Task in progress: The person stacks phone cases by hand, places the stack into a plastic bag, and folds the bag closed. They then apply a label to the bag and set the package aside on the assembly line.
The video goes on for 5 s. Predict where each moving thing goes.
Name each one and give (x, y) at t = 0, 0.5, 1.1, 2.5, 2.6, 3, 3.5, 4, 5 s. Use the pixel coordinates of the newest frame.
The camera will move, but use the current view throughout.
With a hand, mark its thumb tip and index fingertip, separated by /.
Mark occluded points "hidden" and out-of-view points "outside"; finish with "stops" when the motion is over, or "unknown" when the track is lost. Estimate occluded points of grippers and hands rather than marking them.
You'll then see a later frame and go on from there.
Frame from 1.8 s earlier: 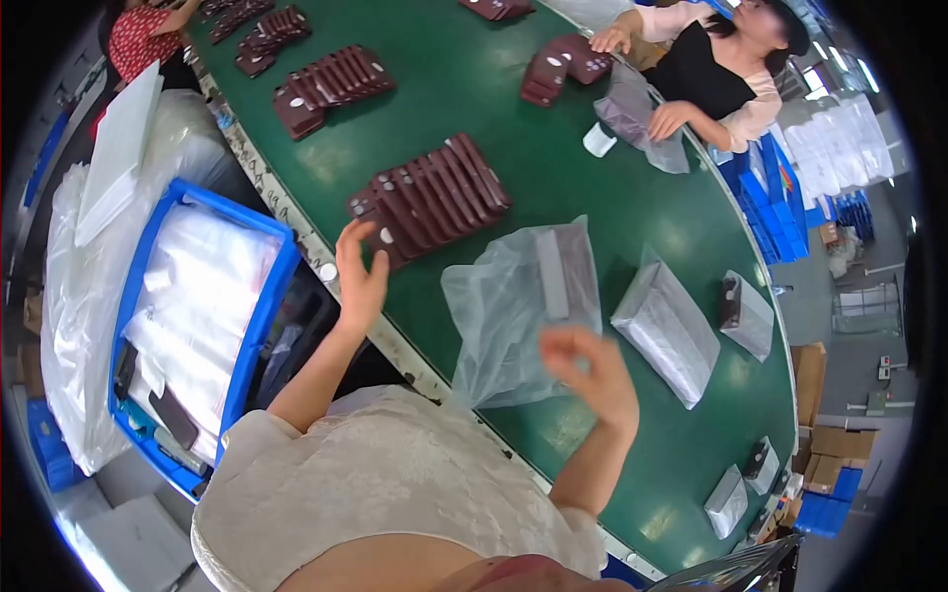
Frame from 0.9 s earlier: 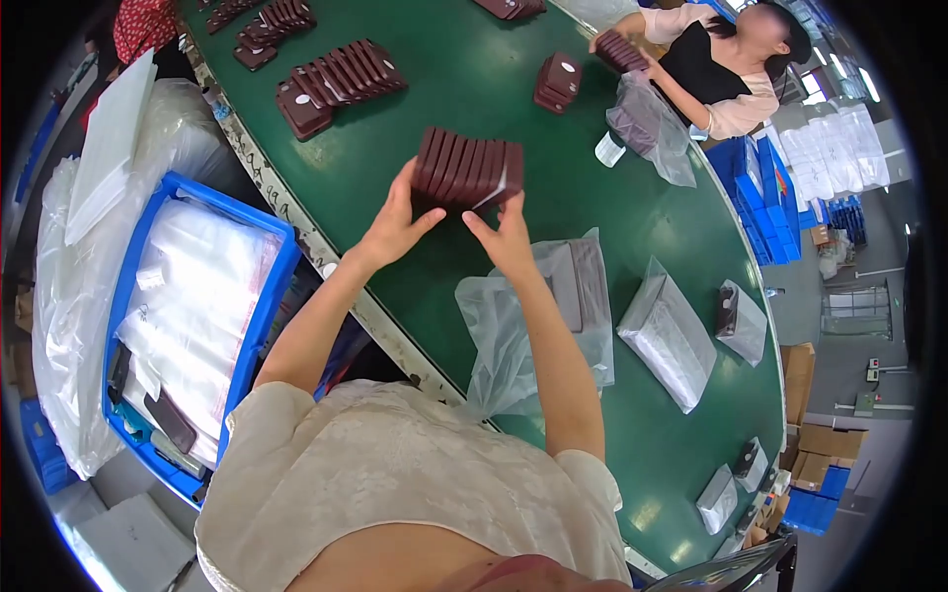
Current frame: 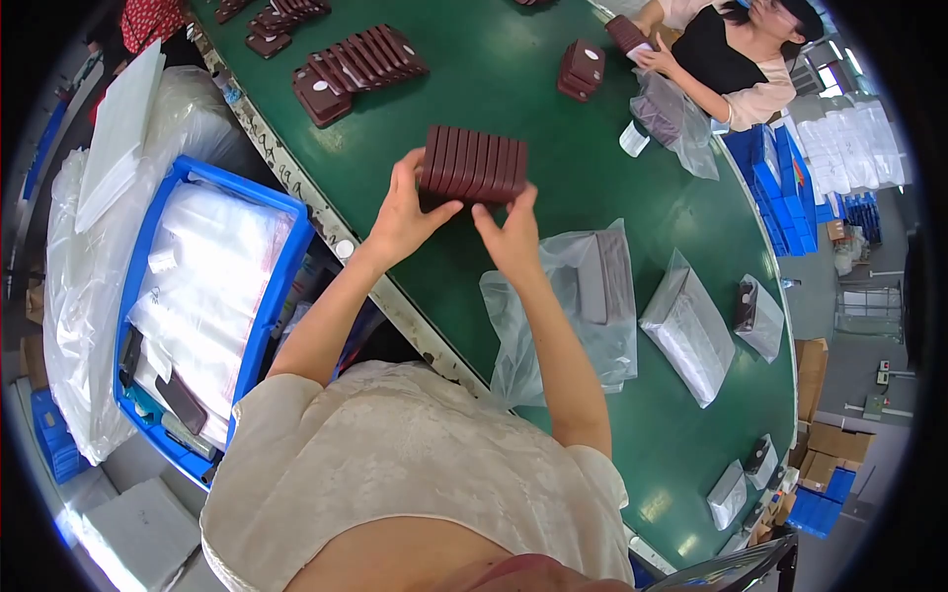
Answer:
stack of maroon phone cases: (474, 164) (454, 196) (604, 238) (577, 282) (578, 283) (570, 260) (508, 180) (584, 239) (584, 239)
stack of maroon phone cases: (358, 71) (358, 71) (358, 71) (358, 71) (358, 71) (358, 71) (358, 71) (358, 71) (416, 102)
clear plastic bag: (560, 311) (560, 311) (582, 374) (611, 353) (613, 355) (597, 343) (514, 263) (496, 217) (496, 217)
left hand: (458, 199)/(416, 149) (456, 191)/(423, 207) (562, 354)/(556, 324) (518, 361)/(501, 367) (529, 344)/(526, 354) (478, 286)/(475, 289) (472, 213)/(465, 172) (424, 176)/(418, 145) (394, 133)/(359, 101)
right hand: (479, 202)/(513, 166) (463, 199)/(512, 164) (651, 325)/(668, 262) (579, 331)/(636, 302) (581, 332)/(635, 303) (567, 300)/(611, 285) (492, 221)/(530, 190) (463, 150)/(475, 117) (424, 138)/(455, 106)

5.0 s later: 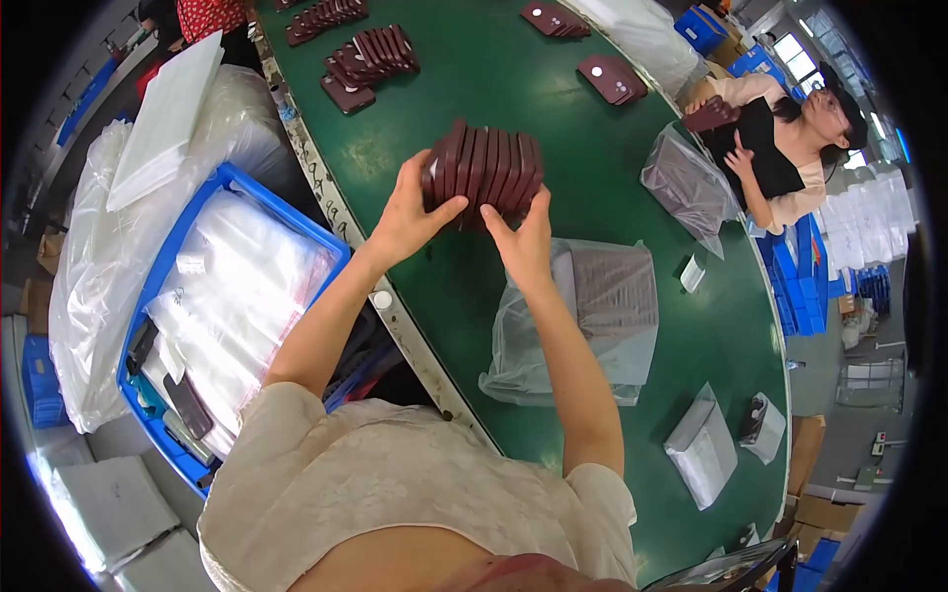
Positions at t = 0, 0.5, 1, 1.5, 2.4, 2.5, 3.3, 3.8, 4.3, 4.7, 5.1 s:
stack of maroon phone cases: (483, 172) (464, 226) (473, 223) (479, 202) (477, 222) (477, 220) (622, 465) (589, 435) (581, 415) (579, 396) (573, 371)
clear plastic bag: (575, 320) (575, 320) (575, 320) (575, 320) (575, 320) (575, 320) (635, 403) (674, 457) (658, 433) (655, 426) (646, 414)
left hand: (458, 200)/(427, 157) (461, 218)/(421, 197) (460, 218)/(434, 181) (442, 251)/(435, 185) (434, 266)/(440, 227) (452, 266)/(448, 226) (558, 419)/(567, 408) (576, 406)/(574, 402) (539, 411)/(542, 411) (527, 420)/(526, 419) (521, 418)/(518, 416)
right hand: (484, 210)/(517, 182) (470, 238)/(502, 208) (464, 237)/(510, 210) (506, 230)/(516, 208) (503, 222)/(513, 211) (474, 232)/(512, 206) (633, 502)/(641, 445) (574, 466)/(622, 417) (553, 441)/(613, 413) (544, 426)/(611, 408) (539, 411)/(611, 414)

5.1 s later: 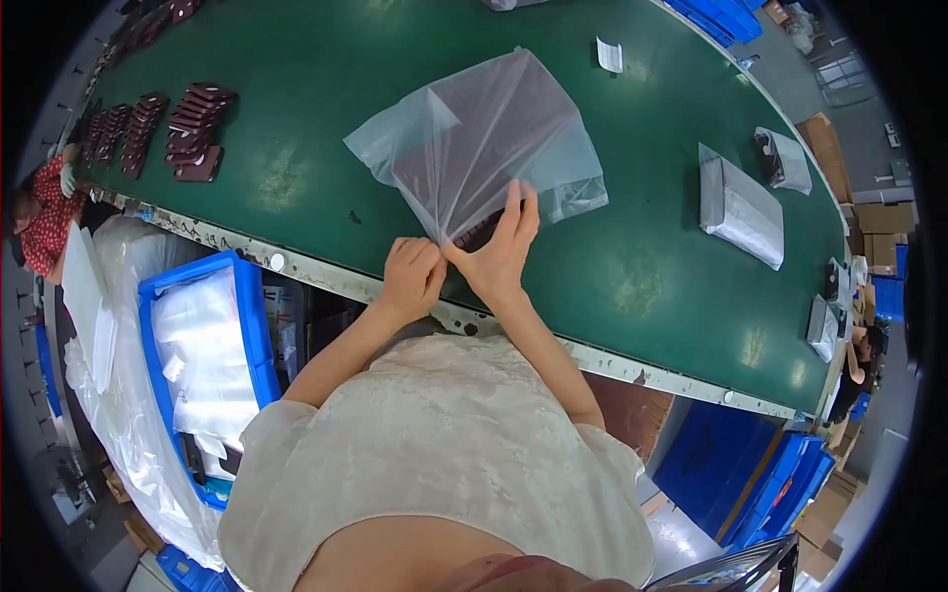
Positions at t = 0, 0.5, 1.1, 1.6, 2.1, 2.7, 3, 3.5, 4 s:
stack of maroon phone cases: (484, 118) (464, 122) (405, 122) (379, 132) (375, 130) (407, 86) (418, 106) (435, 114) (435, 114)
stack of maroon phone cases: (441, 181) (410, 158) (354, 157) (320, 149) (300, 151) (343, 99) (355, 116) (372, 120) (372, 120)
clear plastic bag: (478, 145) (463, 139) (419, 140) (381, 167) (372, 110) (409, 117) (419, 141) (433, 147) (446, 160)
thin adhesive backing strip: hidden hidden hidden hidden hidden hidden hidden (477, 225) (618, 404)
left hand: (444, 264)/(438, 264) (415, 252)/(409, 256) (404, 258)/(397, 261) (308, 234)/(306, 229) (233, 112)/(249, 92) (306, 162)/(320, 144) (331, 211)/(338, 201) (395, 183)/(403, 169) (352, 215)/(376, 201)
right hand: (454, 244)/(521, 191) (431, 235)/(504, 177) (385, 208)/(439, 146) (480, 171)/(501, 144) (546, 37)/(535, 27) (532, 147)/(530, 136) (517, 177)/(517, 165) (485, 239)/(487, 231) (630, 391)/(627, 410)

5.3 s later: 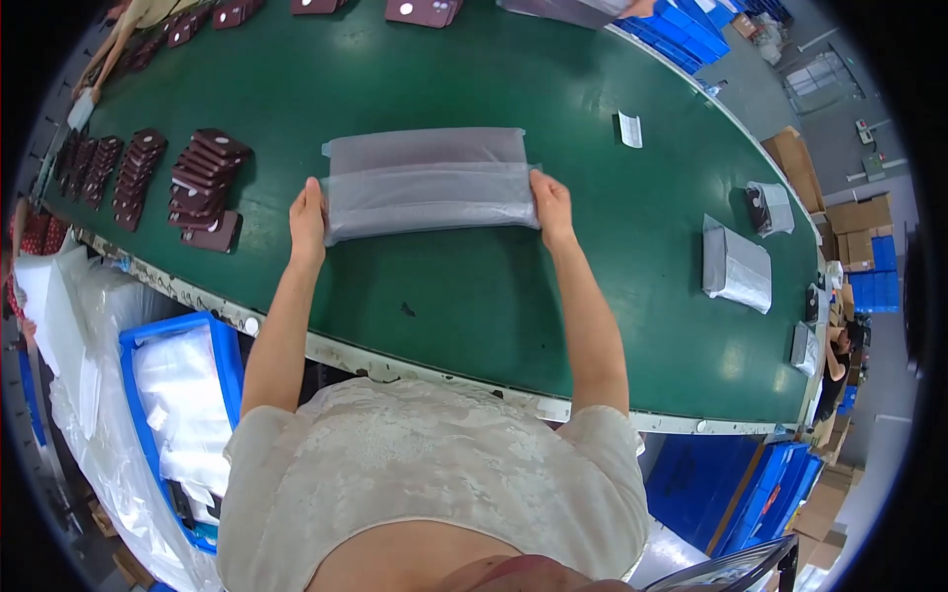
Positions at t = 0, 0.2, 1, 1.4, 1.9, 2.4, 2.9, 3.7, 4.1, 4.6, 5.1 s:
clear plastic bag: (430, 182) (434, 182) (465, 193) stops
white label sheet: (630, 130) (630, 130) (605, 134) (537, 224) (545, 277) (545, 291) (476, 257) (470, 255) (373, 58) (328, 64) (328, 64)
small white label: hidden hidden hidden hidden hidden hidden hidden hidden (444, 277) (413, 244) hidden
left hand: (314, 182)/(333, 193) (325, 182)/(338, 189) (302, 194)/(302, 184) (533, 239)/(552, 201) (551, 281)/(538, 271) (574, 306)/(567, 306) (519, 268)/(514, 268) (495, 261)/(486, 251) (354, 73)/(321, 54) (201, 290)/(196, 275) (181, 397)/(175, 398)
right hand: (533, 173)/(524, 191) (520, 180)/(515, 194) (614, 150)/(622, 146) (550, 240)/(560, 216) (584, 292)/(591, 278) (675, 321)/(680, 325) (742, 296)/(738, 296) (510, 255)/(512, 249) (446, 278)/(440, 283) (424, 242)/(407, 249) (330, 254)/(336, 242)

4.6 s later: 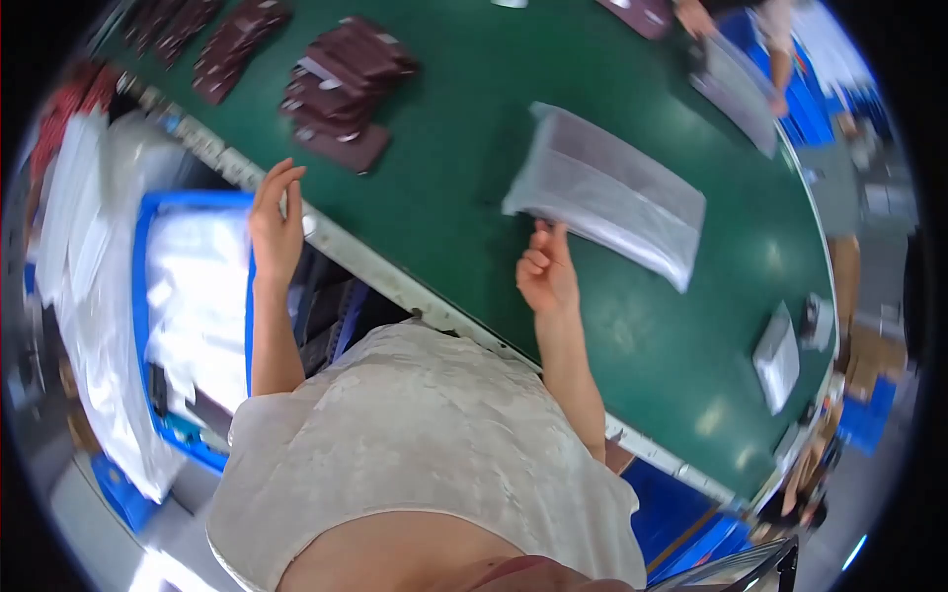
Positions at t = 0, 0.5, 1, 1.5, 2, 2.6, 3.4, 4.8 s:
clear plastic bag: (610, 192) (610, 192) (634, 212) (694, 250) stops
clear plastic bag: hidden (196, 285) (205, 241) (507, 171) (521, 173) (516, 196) stops
left hand: (300, 183)/(300, 165) (213, 283)/(204, 283) (235, 182)/(236, 176) (500, 212)/(508, 181) (503, 217)/(516, 188) (400, 157)/(412, 148) (344, 108)/(338, 101) (351, 123)/(308, 87)
right hand: (562, 225)/(544, 224) (484, 204)/(488, 192) (548, 181)/(558, 166) (682, 227)/(681, 197) unknown

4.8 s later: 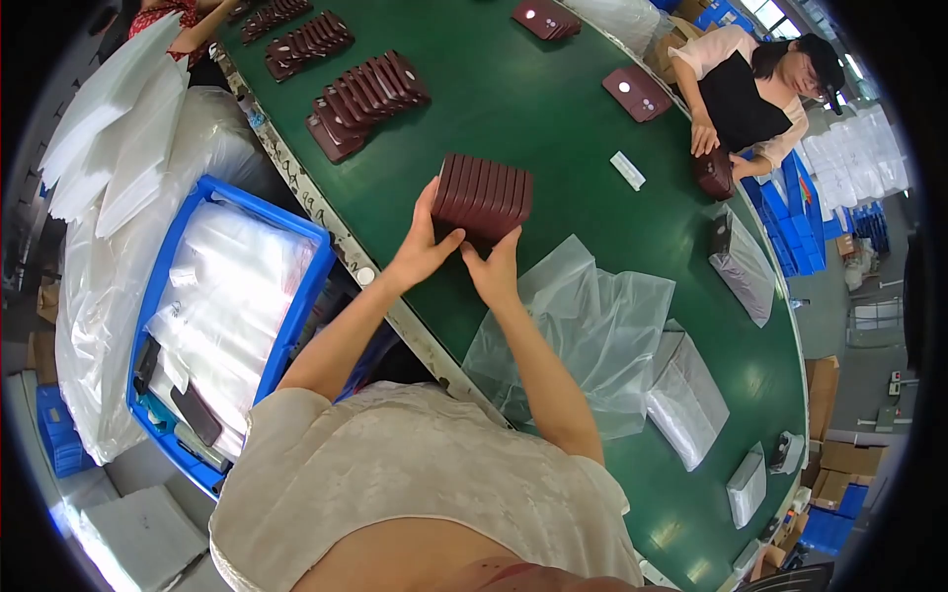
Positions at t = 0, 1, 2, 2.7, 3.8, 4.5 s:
clear plastic bag: (575, 340) (575, 340) (605, 358) (619, 370) (491, 250) (515, 247)
stack of maroon phone cases: (483, 197) (475, 220) (607, 462) (595, 408) (530, 213) (541, 203)
left hand: (461, 230)/(434, 177) (472, 228)/(434, 199) (588, 373)/(588, 361) (612, 390)/(614, 376) (381, 305)/(391, 290) (501, 240)/(509, 210)
right hand: (473, 238)/(507, 205) (488, 224)/(521, 205) (611, 513)/(630, 436) (562, 422)/(620, 388) (493, 219)/(551, 188) (520, 220)/(516, 195)

